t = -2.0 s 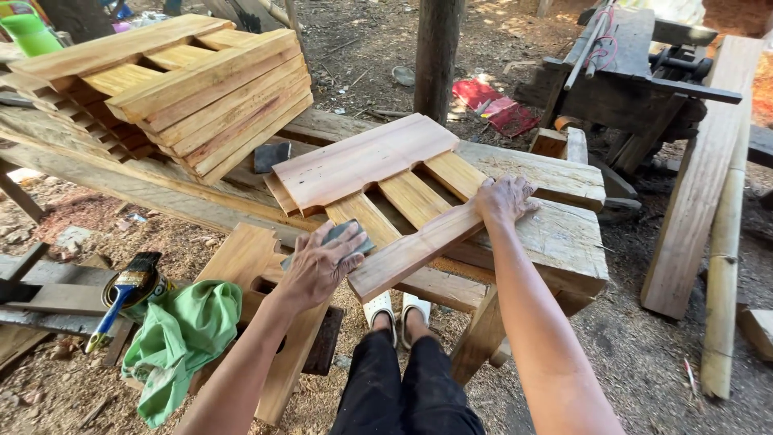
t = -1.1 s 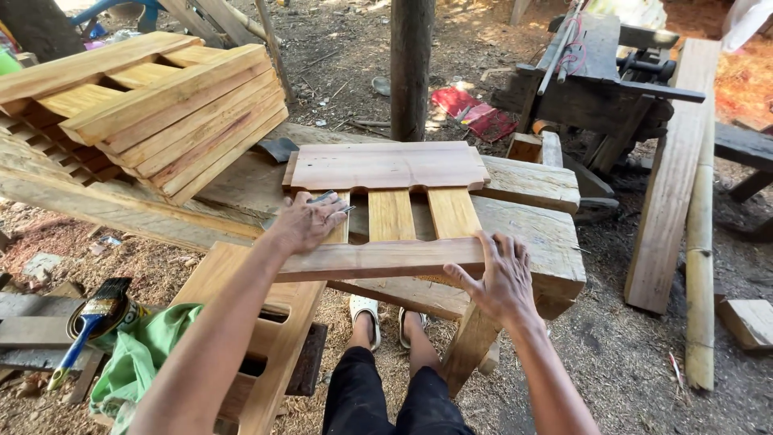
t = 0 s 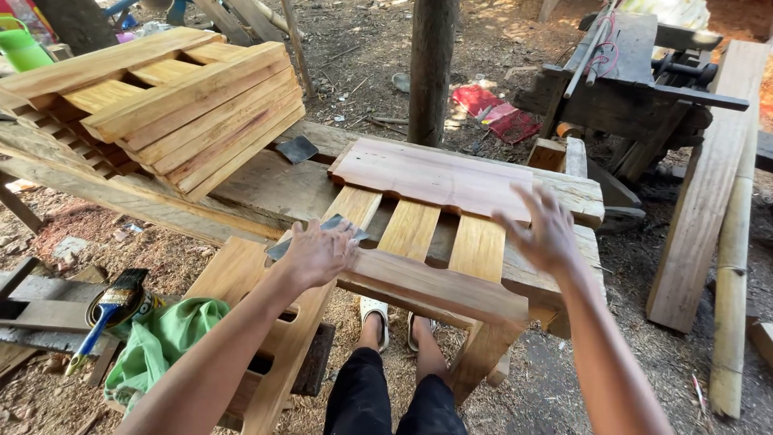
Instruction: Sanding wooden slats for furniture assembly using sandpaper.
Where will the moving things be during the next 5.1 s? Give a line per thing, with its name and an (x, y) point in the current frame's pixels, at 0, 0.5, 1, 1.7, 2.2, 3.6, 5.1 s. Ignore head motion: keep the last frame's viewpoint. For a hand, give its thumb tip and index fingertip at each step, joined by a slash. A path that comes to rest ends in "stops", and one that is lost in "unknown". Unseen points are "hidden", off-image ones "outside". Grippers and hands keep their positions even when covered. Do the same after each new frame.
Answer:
grey sandpaper sheet: (316, 236) (325, 219) (344, 208) (350, 206) (341, 207) (323, 219) (342, 205)
left hand: (354, 245)/(350, 226) (368, 221)/(361, 217) (375, 213)/(371, 191) (366, 213)/(364, 203) (364, 208)/(370, 191) (313, 228)/(325, 217) (362, 214)/(358, 220)
right hand: (495, 217)/(516, 186) (467, 191)/(481, 173) (466, 190)/(481, 171) (447, 211)/(483, 174) (446, 209)/(480, 205) (440, 209)/(465, 173) (441, 209)/(466, 173)

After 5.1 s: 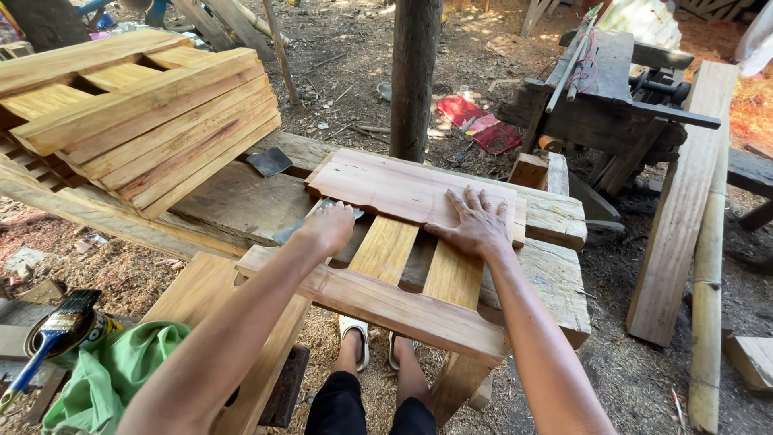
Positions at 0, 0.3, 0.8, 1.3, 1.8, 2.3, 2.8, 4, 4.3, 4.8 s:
grey sandpaper sheet: (316, 222) (317, 228) (339, 230) (324, 232) (329, 230) (330, 228) (322, 236) (314, 224) (302, 239) (300, 241)
left hand: (337, 232)/(334, 239) (340, 233)/(343, 233) (349, 251)/(351, 222) (341, 245)/(339, 217) (345, 240)/(351, 212) (347, 235)/(354, 220) (346, 235)/(353, 211) (342, 223)/(343, 210) (328, 240)/(334, 230) (324, 238)/(334, 219)

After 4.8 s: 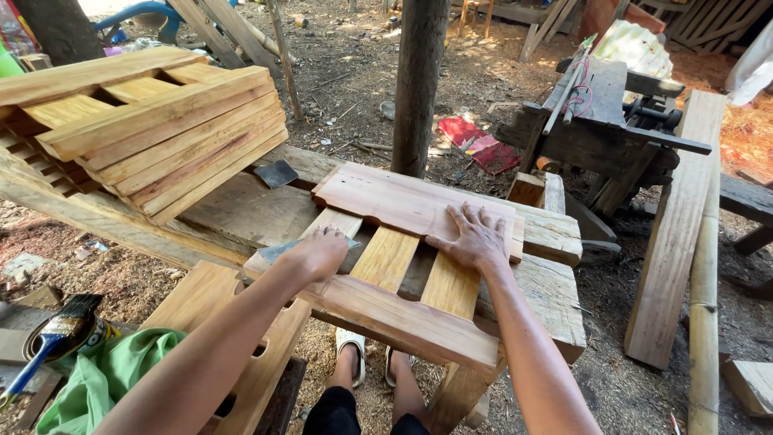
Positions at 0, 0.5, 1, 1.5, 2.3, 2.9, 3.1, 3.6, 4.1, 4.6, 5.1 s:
grey sandpaper sheet: (307, 249) (301, 248) (291, 238) (289, 240) (291, 240) (276, 245) (298, 228) (285, 244) (300, 238) (309, 248) (303, 254)
left hand: (331, 247)/(340, 230) (333, 248)/(338, 227) (332, 241)/(319, 248) (318, 247)/(316, 245) (320, 246)/(318, 252) (310, 248)/(306, 252) (329, 238)/(321, 245) (312, 256)/(307, 261) (319, 247)/(327, 249) (341, 254)/(345, 256) (335, 260)/(351, 248)

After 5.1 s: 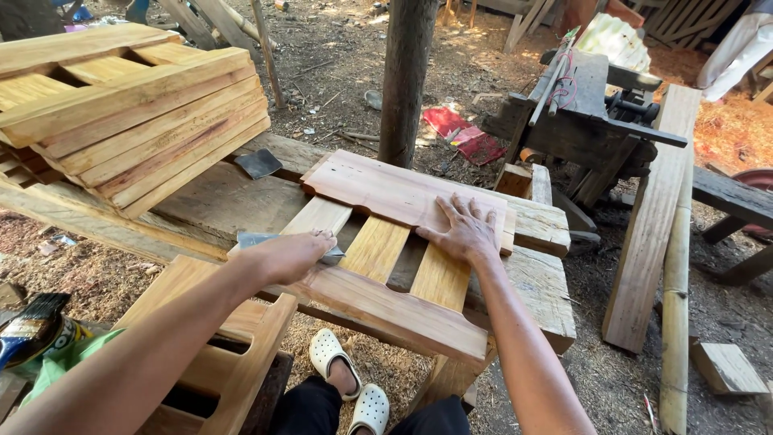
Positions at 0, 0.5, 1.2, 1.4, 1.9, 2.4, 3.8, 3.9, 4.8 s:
grey sandpaper sheet: (285, 245) (277, 244) (252, 239) (294, 213) (287, 216) (254, 234) (331, 242) (341, 228) (324, 263)
left hand: (320, 252)/(336, 239) (294, 247)/(328, 234) (283, 243)/(288, 239) (295, 217)/(298, 221) (290, 228)/(294, 230) (288, 239)/(282, 243) (359, 249)/(371, 240) (365, 236)/(380, 228) (336, 274)/(374, 263)

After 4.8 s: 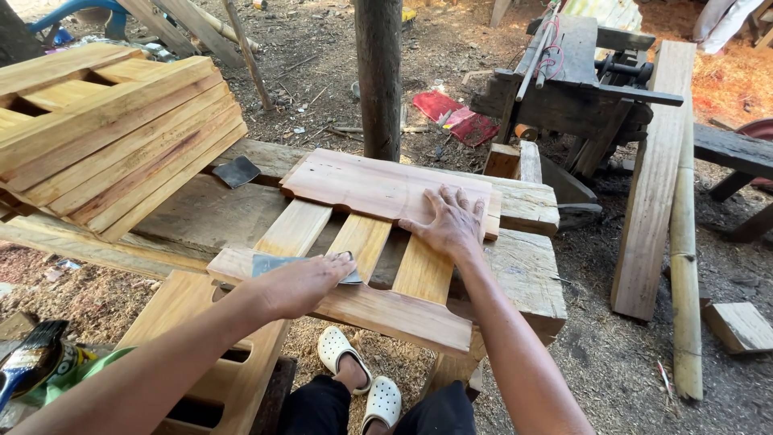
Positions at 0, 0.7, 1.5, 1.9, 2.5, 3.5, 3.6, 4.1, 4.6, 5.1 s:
slatted wooden chair-back panel: (365, 230) (364, 231) (364, 231) (363, 232) (364, 232) (366, 234) (365, 234) (365, 235) (368, 239) (357, 250)
grey sandpaper sheet: (302, 268) (338, 247) (328, 265) (346, 237) (329, 255) (314, 239) (299, 261) (318, 235) (328, 251) (299, 276)
left hand: (315, 278)/(354, 262) (358, 260)/(387, 239) (364, 267)/(377, 263) (358, 249)/(392, 231) (355, 259)/(374, 241) (339, 240)/(355, 224) (336, 254)/(338, 254) (336, 244)/(355, 222) (351, 267)/(354, 231) (322, 284)/(335, 253)
right hand: (396, 225)/(428, 190) (396, 226)/(428, 191) (417, 210)/(428, 192) (416, 210)/(428, 191) (416, 211)/(427, 192) (416, 211)/(428, 192) (416, 212)/(428, 192) (420, 209)/(432, 193) (423, 348)/(439, 300) (422, 342)/(422, 304)

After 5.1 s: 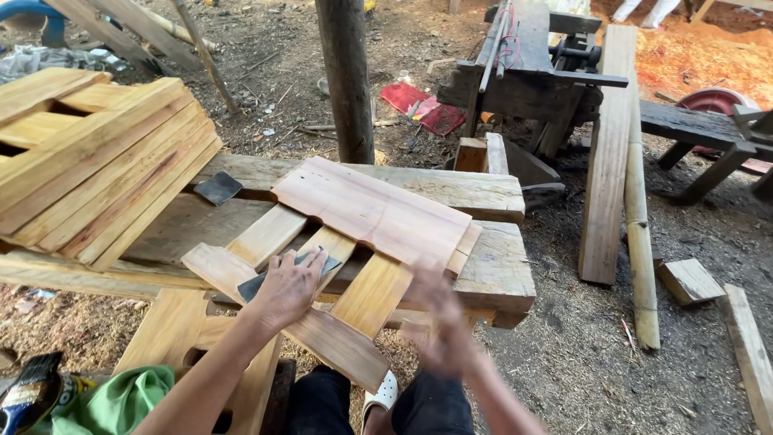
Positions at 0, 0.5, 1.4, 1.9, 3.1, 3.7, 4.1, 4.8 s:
slatted wooden chair-back panel: (338, 245) (331, 242) (330, 238) (331, 239) (329, 239) stops
grey sandpaper sheet: (287, 275) (285, 271) (292, 256) (303, 257) (307, 262) (299, 268) (292, 250) (247, 277)
left hand: (310, 280)/(318, 251) (310, 269)/(312, 246) (314, 257)/(317, 237) (323, 252)/(319, 236) (333, 258)/(344, 230) (317, 267)/(332, 236) (318, 245)/(320, 221) (285, 269)/(291, 244)
right hand: (404, 319)/(400, 286) (419, 220)/(431, 199) stops

